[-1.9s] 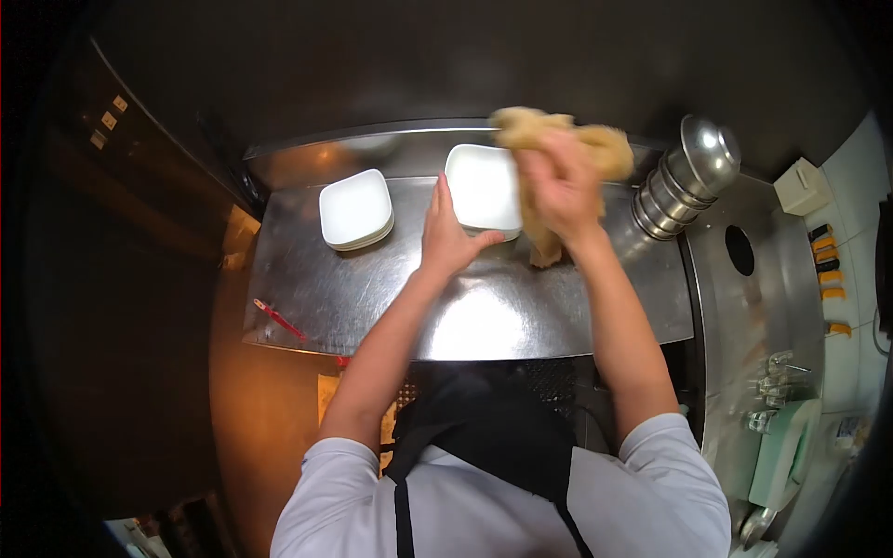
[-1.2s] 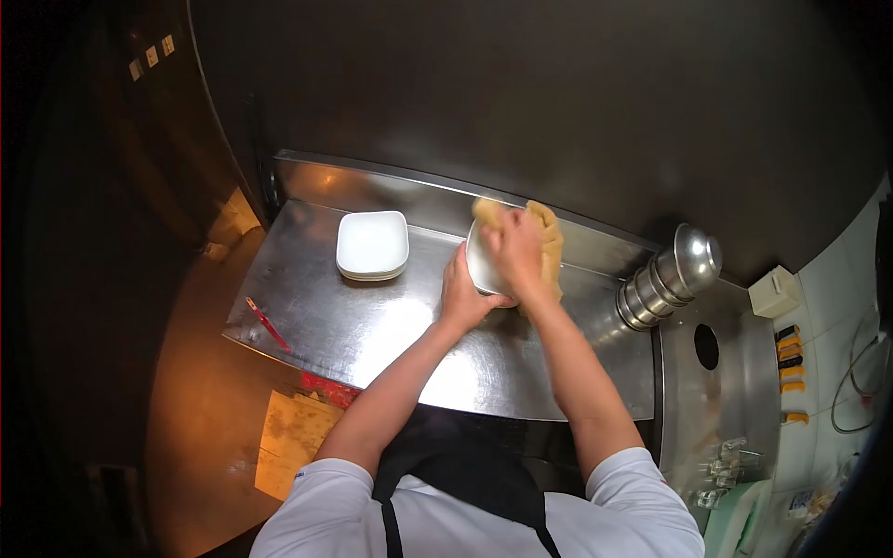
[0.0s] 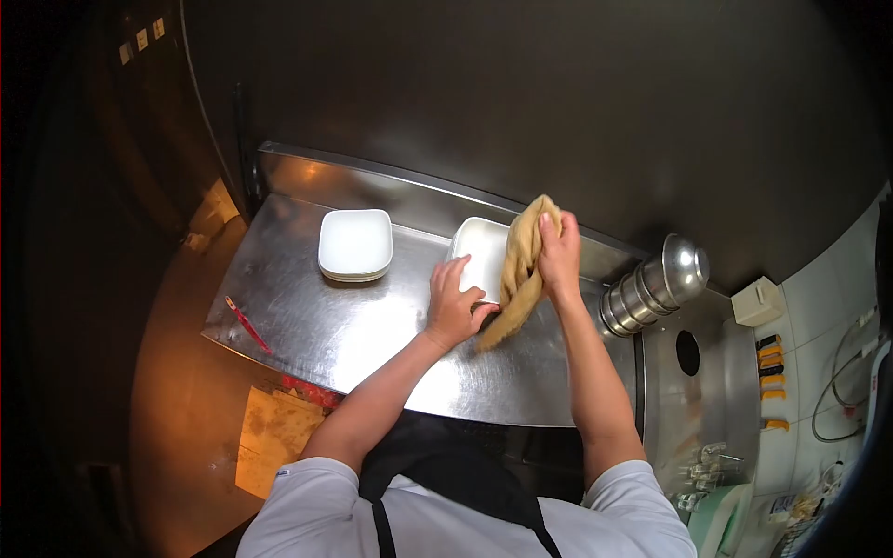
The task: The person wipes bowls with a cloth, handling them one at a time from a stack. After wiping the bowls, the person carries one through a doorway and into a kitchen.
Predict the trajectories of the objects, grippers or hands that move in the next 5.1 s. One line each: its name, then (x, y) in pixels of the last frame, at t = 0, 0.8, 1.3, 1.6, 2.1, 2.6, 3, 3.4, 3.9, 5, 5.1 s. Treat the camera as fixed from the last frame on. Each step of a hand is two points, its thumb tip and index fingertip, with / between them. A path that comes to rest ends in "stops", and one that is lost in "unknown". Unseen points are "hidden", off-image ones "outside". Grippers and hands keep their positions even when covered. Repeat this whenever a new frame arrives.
tan cloth: (522, 265) (507, 283) (504, 272) (493, 304) (567, 332) (568, 319) (514, 312) (498, 308) (514, 317) (479, 279) (496, 272)
white square bowl: (486, 258) (483, 264) (489, 261) (492, 252) (489, 263) (533, 271) (481, 271) (449, 285) (449, 290) (420, 247) (425, 259)
left hand: (490, 305)/(482, 296) (484, 300)/(441, 246) (490, 310)/(464, 248) (484, 299)/(455, 248) (485, 301)/(494, 274) (535, 319)/(543, 297) (492, 340)/(500, 329) (473, 351)/(473, 345) (465, 367)/(465, 350) (445, 310)/(430, 267) (459, 336)/(450, 296)
right hand: (538, 215)/(532, 222) (496, 256)/(500, 241) (483, 261)/(491, 244) (470, 272)/(467, 266) (615, 304)/(593, 287) (578, 330)/(583, 302) (497, 328)/(507, 296) (485, 305)/(487, 279) (524, 256)/(496, 243) (438, 309)/(502, 257) (459, 308)/(514, 242)

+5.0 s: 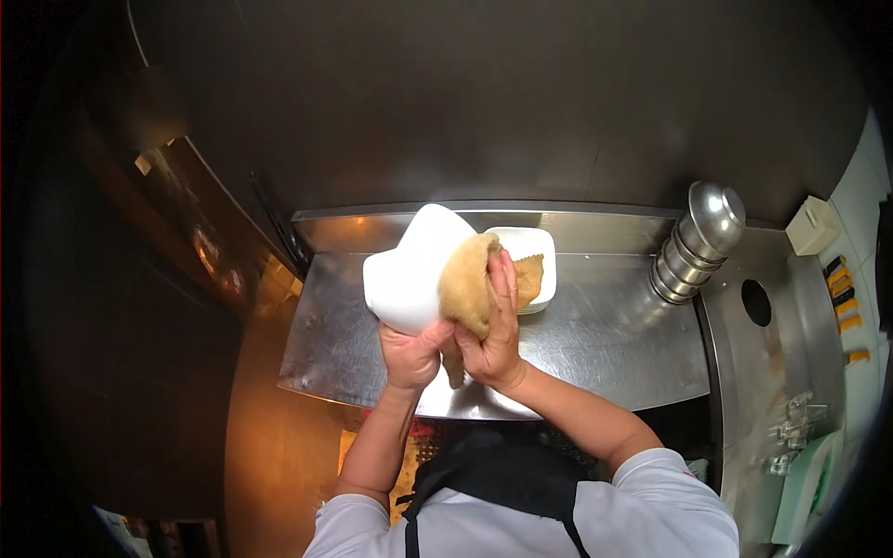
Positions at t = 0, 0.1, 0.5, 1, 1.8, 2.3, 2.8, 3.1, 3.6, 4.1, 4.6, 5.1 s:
tan cloth: (472, 286) (478, 277) (494, 340) (574, 312) (557, 271) (529, 268) (546, 289) (562, 299) (563, 325) (561, 325) (509, 309) (540, 335)
white square bowl: (423, 271) (426, 280) (445, 270) (387, 266) (394, 275) stops
white square bowl: (526, 262) (526, 262) (526, 262) (526, 262) (507, 270) (510, 268) (510, 265) (519, 266) (507, 335) (509, 330) (496, 334) (500, 321)
stack of white square bowls: (509, 298) (509, 298) (509, 298) (509, 298) (509, 298) (513, 298) (516, 299) (518, 299) (511, 353) (513, 349) hidden hidden
left hand: (447, 320)/(429, 286) (460, 341)/(446, 307) (469, 322)/(458, 301) (410, 297)/(407, 286) (521, 316)/(469, 258) (524, 311)/(470, 261) (518, 304)/(472, 258) (491, 255)/(482, 240) (469, 328)/(468, 307) (468, 315)/(471, 305) (508, 378)/(504, 368) (511, 375)/(505, 371)
right hand: (446, 321)/(483, 261) (454, 316)/(486, 246) (511, 241)/(478, 240) (634, 258)/(606, 255) (503, 255)/(514, 222) (505, 235)/(514, 222) (504, 283)/(516, 279) (539, 248)/(547, 239) (532, 315)/(542, 309) (542, 291)/(546, 290) (498, 336)/(491, 319) (508, 354)/(515, 347)

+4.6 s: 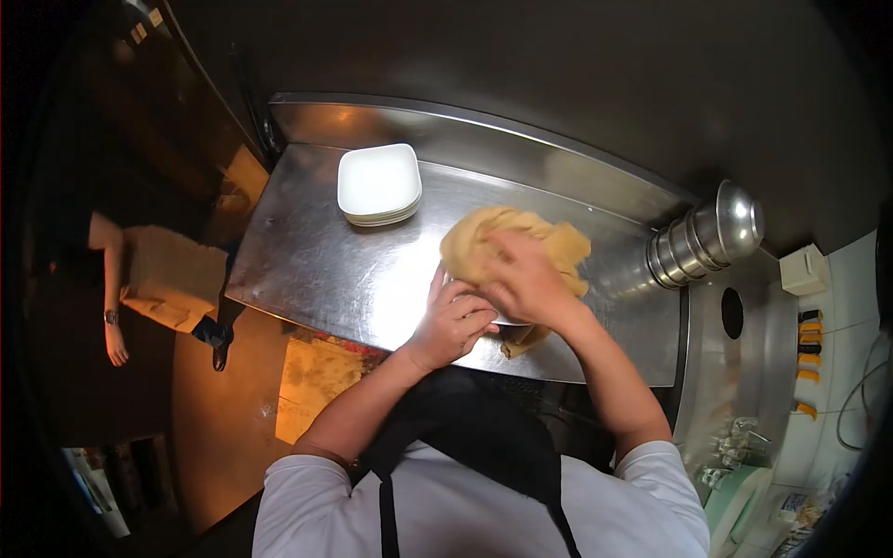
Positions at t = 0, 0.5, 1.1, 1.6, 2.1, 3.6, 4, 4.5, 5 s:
tan cloth: (513, 251) (541, 289) (517, 267) (529, 263) (528, 236) (538, 233) (537, 227) (517, 196) (523, 269)
white square bowl: (491, 276) (497, 264) (495, 266) (493, 270) (497, 270) (499, 261) stops
left hand: (493, 329)/(492, 317) (498, 327)/(493, 321) (501, 325)/(447, 251) (501, 325)/(456, 253) (495, 320)/(470, 308) (498, 314)/(470, 297) (497, 314)/(469, 298) (499, 309)/(472, 297) (494, 305)/(474, 291)
right hand: (493, 279)/(490, 257) (499, 302)/(508, 295) (483, 331)/(487, 310) (489, 315)/(495, 303) (490, 268)/(486, 262) (495, 248)/(486, 233) (486, 243)/(482, 233) (511, 237)/(507, 236) (512, 230)/(522, 211)

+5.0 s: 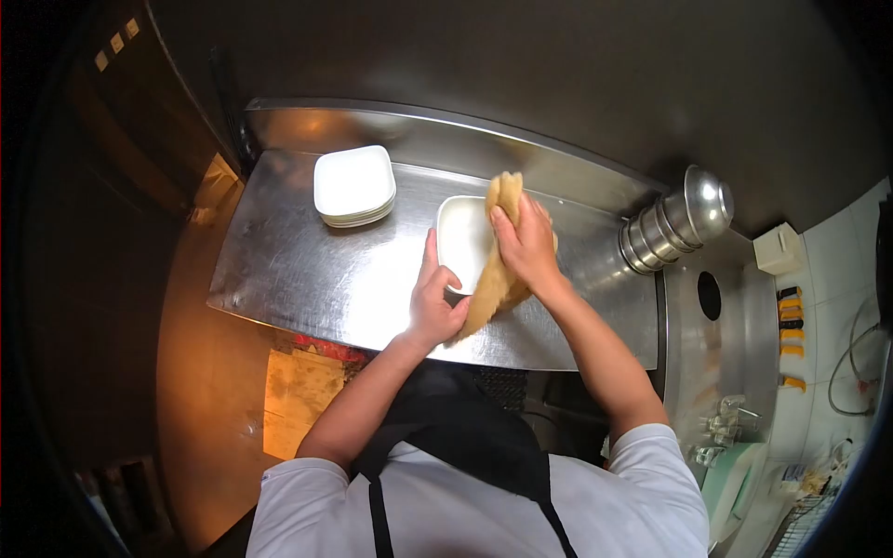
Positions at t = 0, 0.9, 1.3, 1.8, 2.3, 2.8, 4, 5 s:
tan cloth: (500, 258) (590, 269) (657, 285) (581, 284) (577, 291) (572, 293) (595, 231) (571, 220)
white square bowl: (476, 246) (497, 238) (499, 239) (500, 238) (511, 243) (515, 241) (546, 252) (518, 205)
left hand: (473, 295)/(453, 281) (491, 302)/(500, 260) (497, 292)/(498, 266) (497, 290)/(495, 274) (511, 291)/(505, 281) (522, 291)/(515, 280) (519, 308)/(526, 294) (473, 220)/(479, 186)
right hand: (487, 220)/(496, 203) (619, 250)/(613, 240) (711, 290)/(706, 275) (576, 272)/(570, 264) (531, 277)/(535, 265) (527, 275)/(534, 261) (576, 215)/(567, 193) (530, 249)/(538, 228)

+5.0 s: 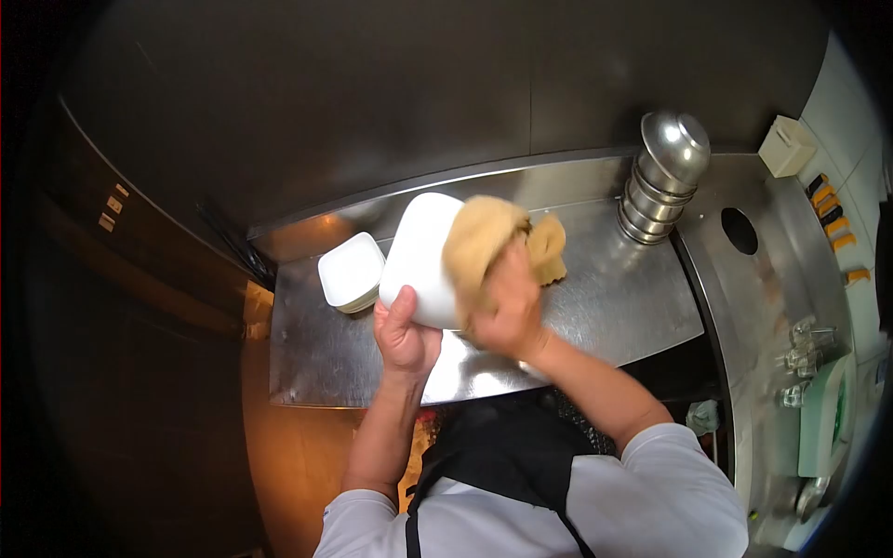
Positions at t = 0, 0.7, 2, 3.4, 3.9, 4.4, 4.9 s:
tan cloth: (491, 248) (486, 288) (550, 259) (494, 284) (483, 278) (478, 254) (528, 279)
white square bowl: (430, 259) (405, 240) (342, 268) stops
white square bowl: (440, 280) (440, 280) (440, 280) (421, 285) stops
left hand: (403, 285)/(406, 253) (361, 288)/(372, 241) (380, 278)/(366, 267) (454, 316)/(418, 278) (481, 331)/(414, 280) (474, 328)/(453, 320) (474, 324)/(451, 306)
right hand: (463, 289)/(461, 269) (448, 273)/(455, 245) (577, 220)/(572, 207) (457, 309)/(451, 290) (443, 325)/(452, 309) (464, 287)/(451, 272) (542, 234)/(536, 240)

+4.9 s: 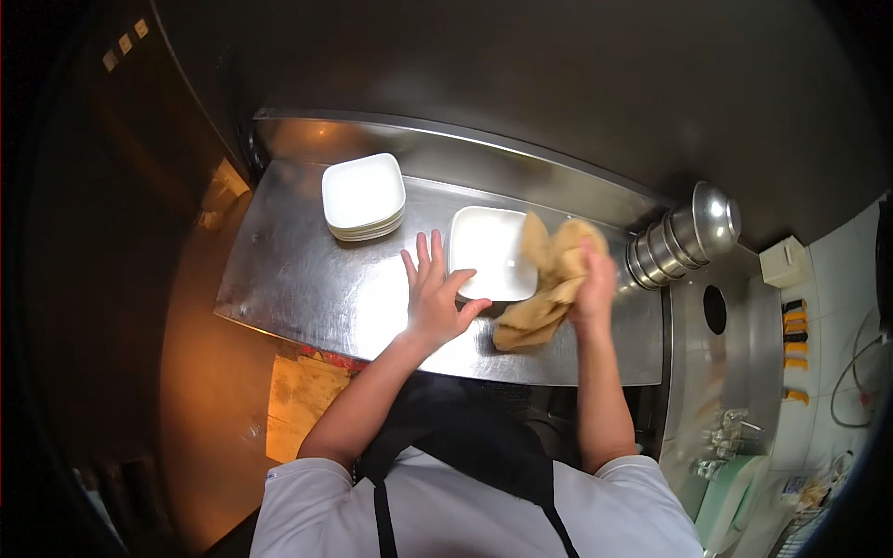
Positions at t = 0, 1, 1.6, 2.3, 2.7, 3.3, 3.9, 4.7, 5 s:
tan cloth: (554, 279) (599, 303) (572, 279) (594, 311) (559, 305) (567, 286) (605, 287) (522, 260) (533, 253)
white square bowl: (493, 254) (516, 255) (558, 246) (561, 306) (553, 232) (469, 186) (365, 182) stops
left hand: (488, 304)/(471, 277) (510, 300)/(511, 287) (521, 304)/(528, 298) (500, 335)/(527, 284) (513, 283)/(508, 223) (438, 249)/(425, 187) (384, 219)/(375, 216) (489, 292)/(438, 235) (486, 298)/(435, 238)
right hand: (588, 243)/(575, 245) (643, 289)/(625, 275) (517, 306)/(533, 275) (577, 232)/(558, 231) (546, 292)/(546, 266) (597, 237)/(593, 227) (664, 266)/(656, 257) (453, 259)/(470, 226) (495, 282)/(501, 266)

